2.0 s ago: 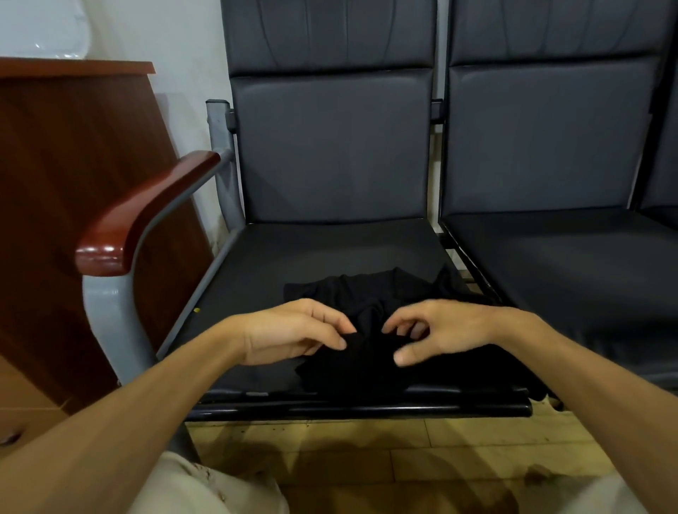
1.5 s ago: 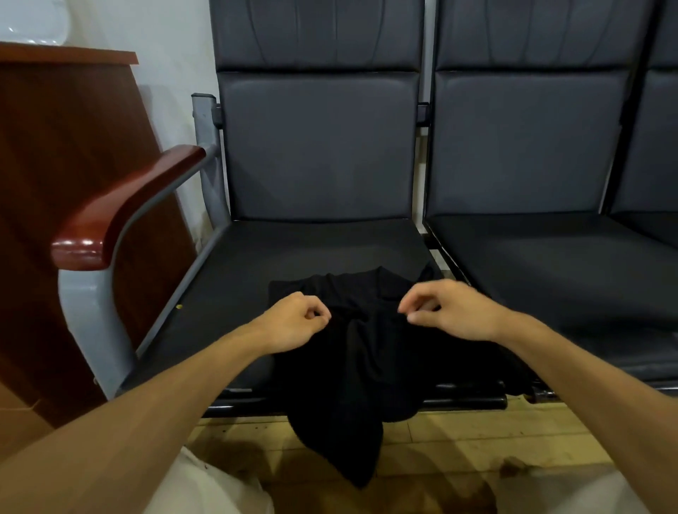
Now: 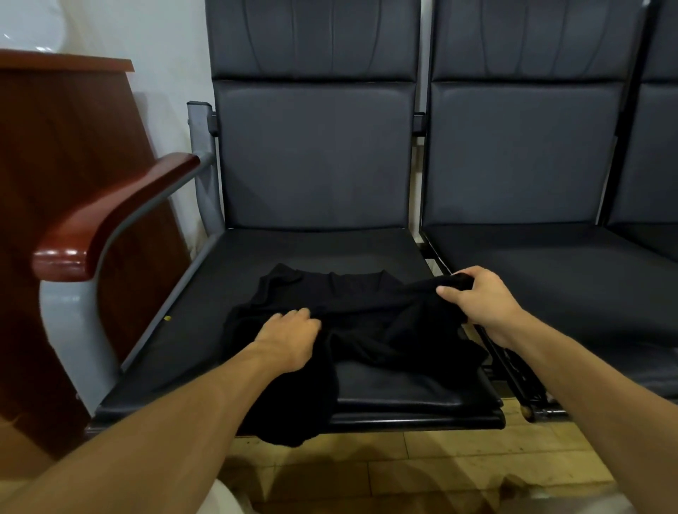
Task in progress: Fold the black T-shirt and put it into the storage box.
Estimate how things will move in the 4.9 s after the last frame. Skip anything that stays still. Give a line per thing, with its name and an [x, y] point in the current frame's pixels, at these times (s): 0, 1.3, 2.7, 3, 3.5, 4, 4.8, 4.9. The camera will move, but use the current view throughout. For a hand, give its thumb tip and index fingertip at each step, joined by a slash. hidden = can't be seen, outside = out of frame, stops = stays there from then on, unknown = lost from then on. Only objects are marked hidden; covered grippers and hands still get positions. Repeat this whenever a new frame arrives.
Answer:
black T-shirt: [344, 334] [340, 340] [357, 349] [364, 364] [345, 356] [323, 341] [319, 329] [322, 333]
left hand: [311, 334]/[321, 325] [361, 346]/[343, 342] [353, 338]/[350, 348] [348, 380]/[347, 380] [318, 338]/[294, 352] [360, 340]/[359, 341] [312, 330]/[315, 316] [330, 323]/[327, 323]
right hand: [435, 290]/[445, 280] [385, 332]/[376, 291] [415, 288]/[408, 309] [415, 327]/[410, 339] [407, 329]/[395, 336] [405, 351]/[389, 343] [420, 324]/[409, 314] [405, 327]/[397, 323]

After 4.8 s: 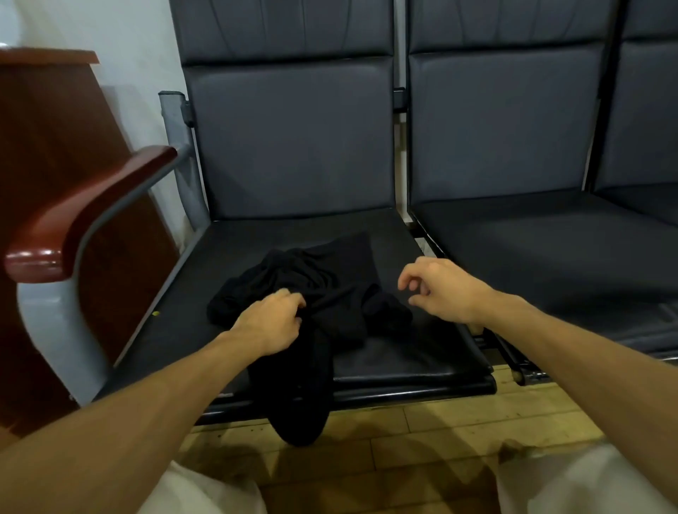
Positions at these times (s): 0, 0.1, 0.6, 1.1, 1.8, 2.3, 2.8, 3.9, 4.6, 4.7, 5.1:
black T-shirt: [309, 313] [312, 316] [307, 318] [316, 338] [322, 335] [320, 336] [311, 337] [322, 357] [327, 353] [326, 358] [327, 346]
left hand: [302, 313]/[305, 300] [319, 305]/[316, 306] [311, 290]/[321, 287] [303, 319]/[319, 323] [264, 334]/[273, 312] [289, 341]/[295, 318] [283, 330]/[305, 312] [305, 352]/[302, 323] [277, 347]/[286, 318] [263, 357]/[268, 324] [267, 336]/[266, 320]
right hand: [408, 299]/[398, 290] [394, 303]/[385, 299] [382, 285]/[362, 299] [384, 318]/[354, 319] [404, 293]/[385, 271] [365, 291]/[358, 300] [376, 308]/[367, 321] [407, 319]/[398, 312] [394, 344]/[390, 319] [386, 336]/[384, 314] [386, 316]/[381, 295]

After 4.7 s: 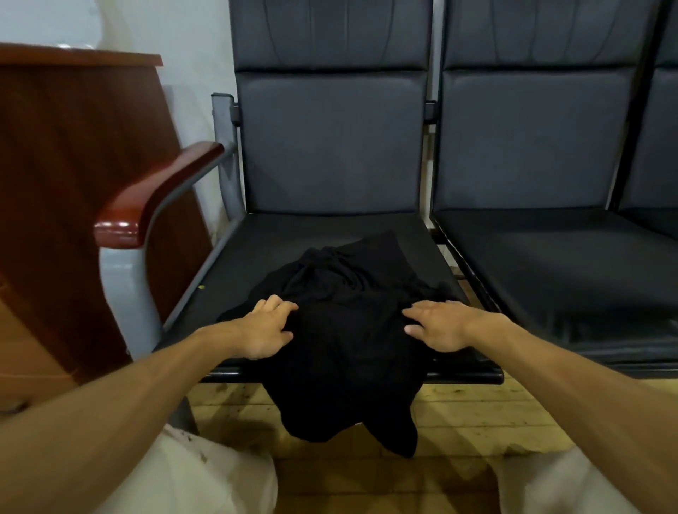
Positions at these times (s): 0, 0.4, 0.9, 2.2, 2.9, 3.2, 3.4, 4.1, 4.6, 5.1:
black T-shirt: [347, 339] [348, 331] [348, 327] [359, 322] [351, 328] [356, 327] [356, 326] [378, 331] [377, 332] [372, 336]
left hand: [293, 332]/[297, 305] [296, 316]/[294, 303] [290, 310]/[287, 297] [284, 255]/[284, 268] [312, 287]/[313, 298] [328, 304]/[335, 299] [427, 336]/[422, 321] [438, 302]/[449, 308] [449, 306]/[446, 318] [435, 322]/[425, 316]
right hand: [404, 324]/[402, 306] [404, 308]/[400, 290] [472, 304]/[463, 287] [426, 269]/[417, 277] [450, 329]/[436, 327] [471, 346]/[451, 323] [480, 361]/[459, 334] [482, 293]/[474, 298] [467, 312]/[459, 309] [436, 296]/[445, 313]

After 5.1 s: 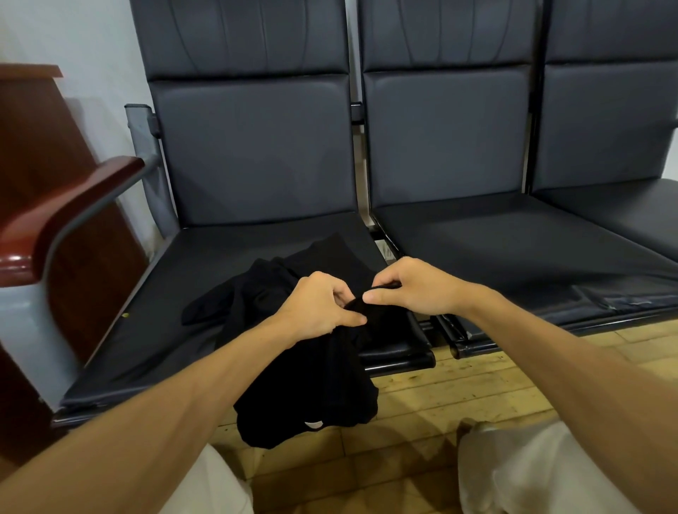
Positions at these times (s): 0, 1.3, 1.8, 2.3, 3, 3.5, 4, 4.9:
black T-shirt: [305, 341] [303, 337] [303, 333] [313, 330] [294, 328] [282, 332] [243, 206] [253, 302]
left hand: [366, 319]/[356, 314] [203, 284]/[223, 284] [243, 334]/[250, 326] [237, 331]/[242, 303] [190, 289]/[207, 292] [184, 268]/[193, 268] outside outside
right hand: [362, 294]/[374, 308] [363, 296]/[357, 300] [333, 290]/[329, 292] [360, 270]/[360, 275] [381, 267]/[376, 267] [354, 264]/[347, 268] outside [403, 23]/[407, 23]

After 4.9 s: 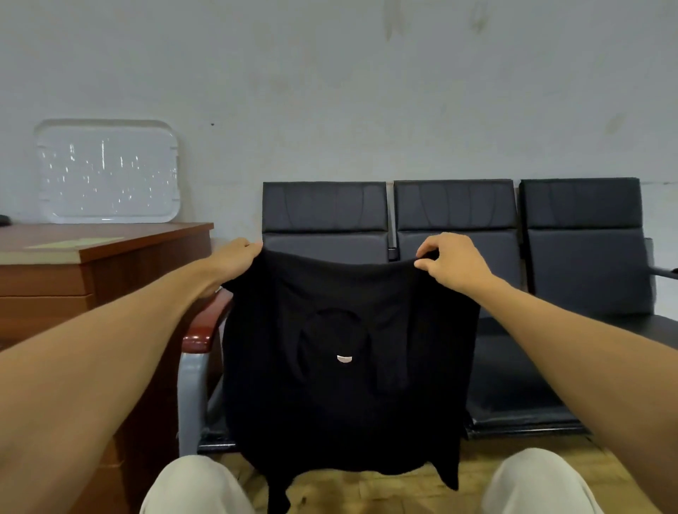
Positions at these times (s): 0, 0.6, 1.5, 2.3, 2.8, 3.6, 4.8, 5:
black T-shirt: [347, 366] [358, 399] [336, 392] [343, 387] [334, 385] [331, 381] [342, 379] [340, 380]
left hand: [259, 239]/[254, 250] [290, 308]/[281, 320] [292, 319]/[289, 318] [318, 418]/[326, 397] [317, 419]/[326, 401] [345, 400]/[341, 403] [270, 384]/[277, 382] [256, 382]/[262, 375]
right hand: [414, 260]/[417, 257] [419, 294]/[419, 293] [374, 319]/[374, 316] [414, 372]/[413, 369] [376, 407]/[370, 392] [366, 426]/[373, 412] [403, 355]/[397, 347] [415, 352]/[405, 348]

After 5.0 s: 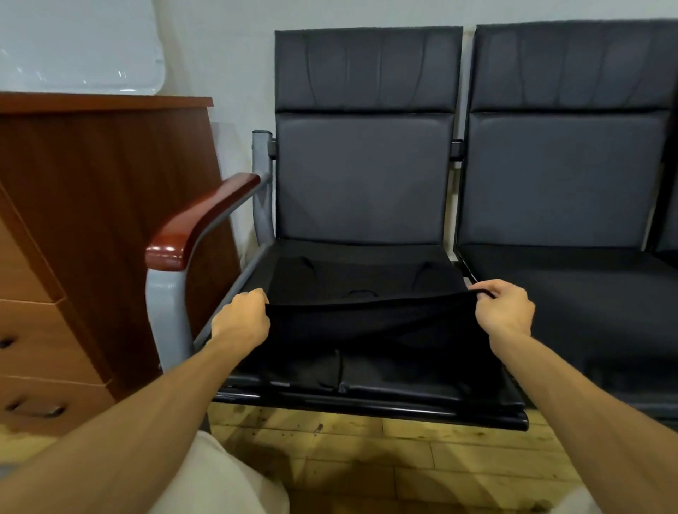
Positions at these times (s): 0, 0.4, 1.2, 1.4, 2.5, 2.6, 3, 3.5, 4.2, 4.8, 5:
black T-shirt: [369, 321] [366, 318] [349, 334] [350, 315] [364, 307] [360, 307] [349, 313] [340, 317] [340, 318] [351, 326] [359, 328]
left hand: [252, 313]/[263, 302] [290, 299]/[294, 303] [265, 273]/[265, 284] [275, 249]/[273, 263] [346, 288]/[341, 268] [376, 309]/[372, 290] [348, 342]/[371, 332] [433, 346]/[431, 322] [435, 349]/[430, 324] [447, 365]/[444, 343] [371, 319]/[383, 311]
right hand: [487, 291]/[470, 284] [457, 310]/[453, 312] [437, 327]/[453, 342] [439, 286]/[439, 288] [448, 271]/[466, 264] [455, 280]/[475, 275] [464, 305]/[471, 315] [455, 291]/[466, 299] [464, 301]/[455, 294] [462, 324]/[464, 320] [449, 325]/[463, 315]

